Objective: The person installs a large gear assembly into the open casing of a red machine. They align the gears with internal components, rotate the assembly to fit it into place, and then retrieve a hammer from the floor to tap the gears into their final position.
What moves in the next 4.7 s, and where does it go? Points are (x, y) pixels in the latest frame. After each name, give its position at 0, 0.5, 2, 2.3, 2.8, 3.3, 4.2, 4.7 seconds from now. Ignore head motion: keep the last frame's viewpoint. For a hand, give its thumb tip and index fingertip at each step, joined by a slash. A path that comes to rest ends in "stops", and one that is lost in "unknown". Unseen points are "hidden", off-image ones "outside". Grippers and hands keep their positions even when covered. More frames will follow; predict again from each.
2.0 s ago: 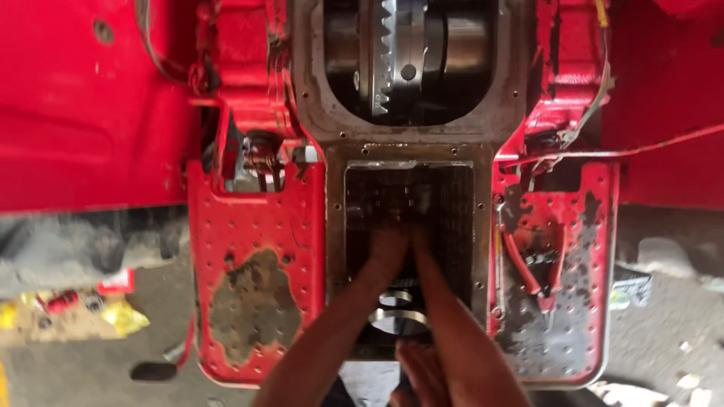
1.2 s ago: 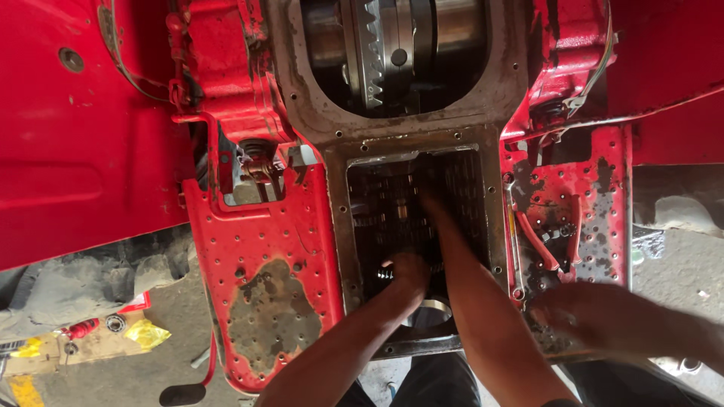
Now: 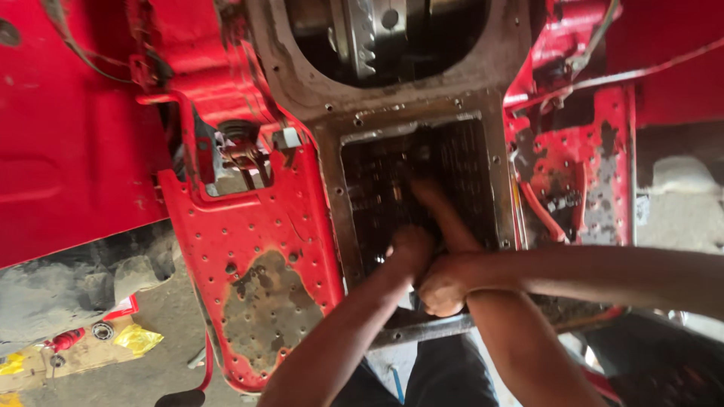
left hand: (424, 257)/(418, 246) (396, 208)/(398, 207) (423, 259)/(424, 245) (412, 255)/(417, 244) (413, 255)/(413, 243) (416, 269)/(417, 256) (370, 218)/(379, 222) (389, 228)/(394, 234)
right hand: (439, 304)/(441, 300) (387, 180)/(381, 172) (410, 167)/(408, 161) (402, 169)/(400, 165) (388, 165)/(399, 167) (390, 154)/(401, 151) (367, 151)/(370, 150) (383, 156)/(383, 150)

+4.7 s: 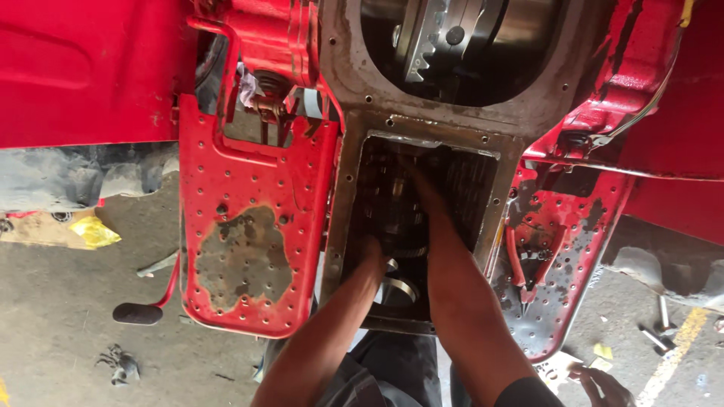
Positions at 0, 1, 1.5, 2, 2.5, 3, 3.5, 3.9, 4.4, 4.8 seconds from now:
left hand: (381, 221)/(383, 228) (393, 234)/(392, 238) (392, 247)/(391, 250) (397, 257)/(396, 256) (385, 263)/(382, 260) (382, 261)/(384, 258) (384, 263)/(385, 263) (381, 261)/(381, 262) (389, 267)/(389, 265) (386, 265)/(388, 262)

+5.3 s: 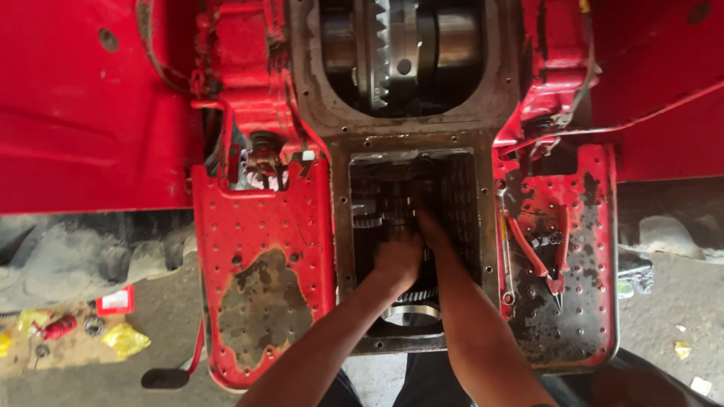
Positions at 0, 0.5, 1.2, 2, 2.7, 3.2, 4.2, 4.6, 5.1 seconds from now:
dark steel gear shaft: (399, 232) (396, 236) (398, 236) (402, 241) (401, 246) (402, 256) (407, 276) stops
left hand: (415, 260)/(410, 252) (415, 248)/(406, 230) (419, 255)/(421, 238) (423, 257)/(422, 246) (417, 276)/(415, 260) (398, 217)/(394, 208) (414, 206)/(411, 196) (357, 368)/(357, 331) (233, 397)/(290, 360)
right hand: (401, 195)/(415, 188) (396, 190)/(406, 189) (397, 188)/(405, 190) (405, 194)/(410, 197) (405, 182)/(419, 171) (387, 183)/(394, 166) (430, 215)/(429, 208) (371, 336)/(347, 317) outside/(252, 387)

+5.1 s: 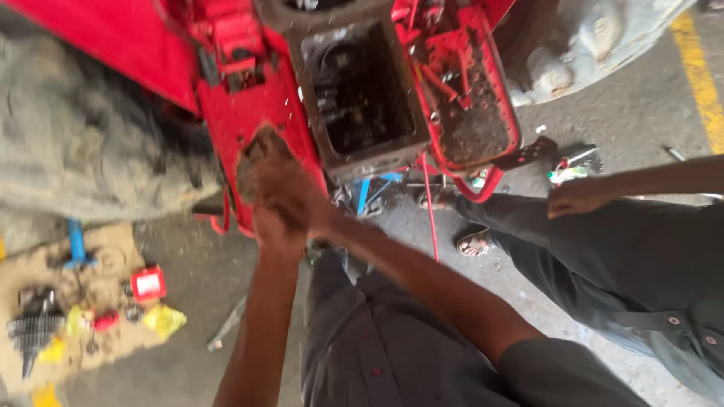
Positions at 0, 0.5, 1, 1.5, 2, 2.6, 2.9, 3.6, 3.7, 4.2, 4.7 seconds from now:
large gear assembly with bevel pinion: (35, 324) (35, 324) (35, 324) (35, 324) (35, 324) (35, 324) (35, 324) (35, 324) (35, 324) (41, 342) (51, 343)
left hand: (252, 191)/(285, 172) (195, 263)/(216, 247) (162, 296)/(181, 275) (127, 266)/(160, 242) outside outside outside outside outside (35, 377)/(30, 377) (38, 382)/(35, 377)
right hand: (273, 180)/(260, 160) (393, 211)/(393, 217) (321, 212)/(317, 211) (158, 218)/(144, 212) (165, 255)/(170, 251) (110, 340)/(116, 342) (11, 392)/(19, 391) outside outside outside outside

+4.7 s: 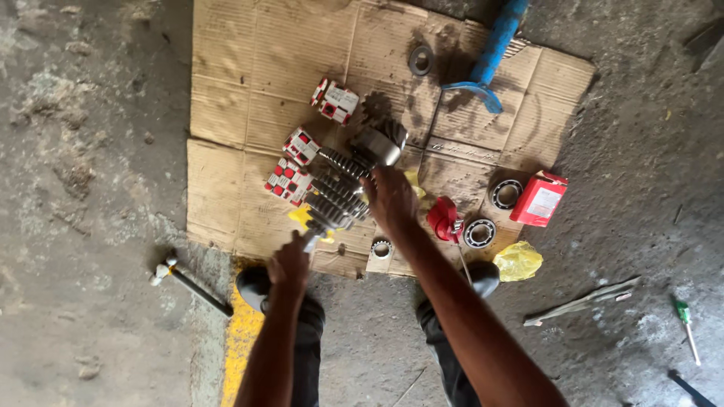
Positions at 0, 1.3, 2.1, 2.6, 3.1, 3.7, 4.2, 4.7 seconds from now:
left hand: (308, 242)/(298, 228) (302, 223)/(290, 214) (302, 224)/(292, 221) (304, 228)/(297, 225) (324, 240)/(315, 240) (332, 242)/(319, 238) (336, 242)/(327, 241) (347, 252)/(340, 248)
right hand: (349, 164)/(366, 158) (381, 188)/(387, 180) (380, 158)/(386, 157) (365, 176)/(385, 156) (354, 176)/(364, 145) (359, 172)/(373, 136) (361, 175)/(359, 159) (368, 187)/(371, 173)

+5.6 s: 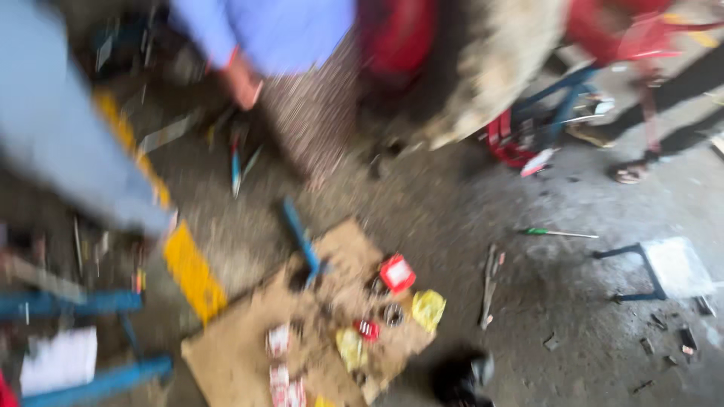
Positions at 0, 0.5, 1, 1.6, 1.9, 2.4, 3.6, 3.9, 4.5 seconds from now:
large gear assembly with bevel pinion: (441, 373) (566, 366) (667, 219) (674, 82) (661, 65) (621, 36) (618, 39) (623, 29) (633, 32)
right hand: outside/(423, 405) (620, 376)/(606, 358) (701, 228)/(694, 222) outside/(721, 38) (708, 3)/(685, 6) (632, 4)/(619, 7) (617, 18)/(606, 14) (620, 15)/(604, 13) (626, 29)/(620, 31)

